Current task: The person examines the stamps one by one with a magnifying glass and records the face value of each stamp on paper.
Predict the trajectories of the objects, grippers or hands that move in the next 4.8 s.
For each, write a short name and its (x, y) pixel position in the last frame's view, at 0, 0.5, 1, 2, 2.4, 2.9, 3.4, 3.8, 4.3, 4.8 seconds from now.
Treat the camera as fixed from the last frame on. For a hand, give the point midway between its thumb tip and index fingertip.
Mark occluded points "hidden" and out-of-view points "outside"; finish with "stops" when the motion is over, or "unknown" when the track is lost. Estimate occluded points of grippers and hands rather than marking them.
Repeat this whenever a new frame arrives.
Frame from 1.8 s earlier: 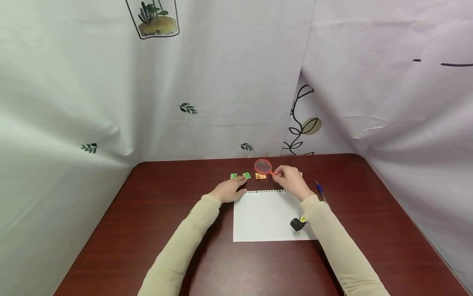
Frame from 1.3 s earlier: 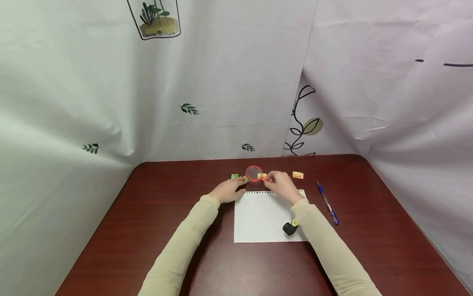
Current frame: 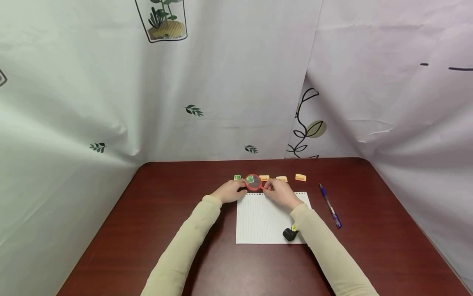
red magnifying glass: (255, 183) (256, 181) (274, 173) (335, 177) (342, 186) stops
blue ballpoint pen: (330, 206) (330, 206) (330, 206) (330, 206) (330, 206) (330, 206) (330, 206) (330, 206) (332, 211) (319, 210)
left hand: (244, 190) (245, 189) (245, 188) (245, 187) (245, 189) (242, 192) (242, 193) (241, 201) (239, 216) (239, 218)
right hand: (262, 193) (263, 190) (282, 182) (341, 186) (347, 193) (348, 198) (349, 199) (344, 193) (327, 193) (322, 193)

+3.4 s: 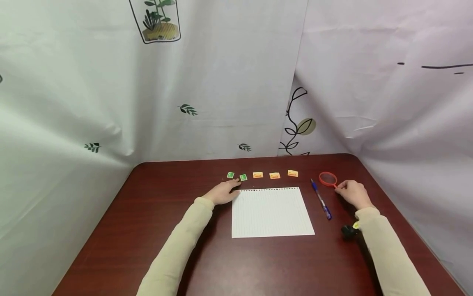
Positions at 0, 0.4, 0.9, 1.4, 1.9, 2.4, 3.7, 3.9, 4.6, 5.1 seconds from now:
blue ballpoint pen: (321, 199) (321, 199) (320, 199) (308, 199) (298, 188) (296, 187) (294, 159) (299, 163) (291, 179) (275, 181)
left hand: (237, 189) (236, 197) (234, 211) stops
right hand: (338, 192) (334, 186) (318, 187) (312, 187) (313, 188) (312, 188) (294, 178) (291, 180) (272, 188) (258, 190)

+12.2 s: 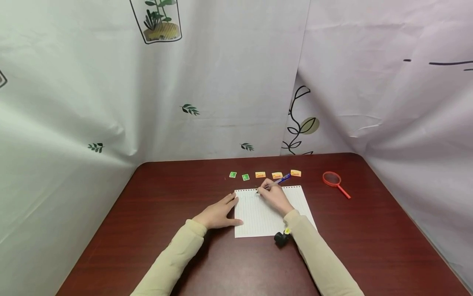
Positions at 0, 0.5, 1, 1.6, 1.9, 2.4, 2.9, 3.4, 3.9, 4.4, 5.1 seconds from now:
blue ballpoint pen: (274, 183) (283, 186) (294, 192) (305, 202) (310, 205) (316, 207) (317, 208) (315, 211) stops
right hand: (257, 192) (265, 189) (276, 191) (292, 197) (296, 199) (304, 199) (308, 200) stops

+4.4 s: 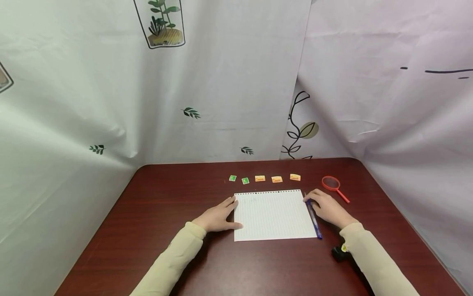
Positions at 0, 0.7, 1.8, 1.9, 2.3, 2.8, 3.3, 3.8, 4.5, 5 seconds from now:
red magnifying glass: (333, 185) (333, 185) (333, 185) (333, 185) (333, 185) (332, 185) (326, 181) (309, 173) (278, 170) (268, 175)
left hand: (237, 216) (236, 215) (248, 190) (249, 188) stops
right hand: (307, 205) (307, 203) (345, 195) (345, 196) (342, 199) (342, 200) (337, 194) (319, 185) (288, 182) (276, 187)

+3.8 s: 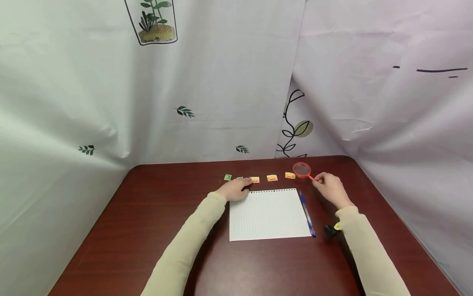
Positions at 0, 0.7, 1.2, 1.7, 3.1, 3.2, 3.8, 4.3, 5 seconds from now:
red magnifying glass: (304, 171) (274, 169) (263, 173) (261, 177) (260, 181) (261, 181) (260, 180) (263, 178) (284, 174)
right hand: (314, 183) (283, 181) (272, 185) (270, 188) (269, 191) (269, 191) (269, 190) (272, 188) (294, 186)

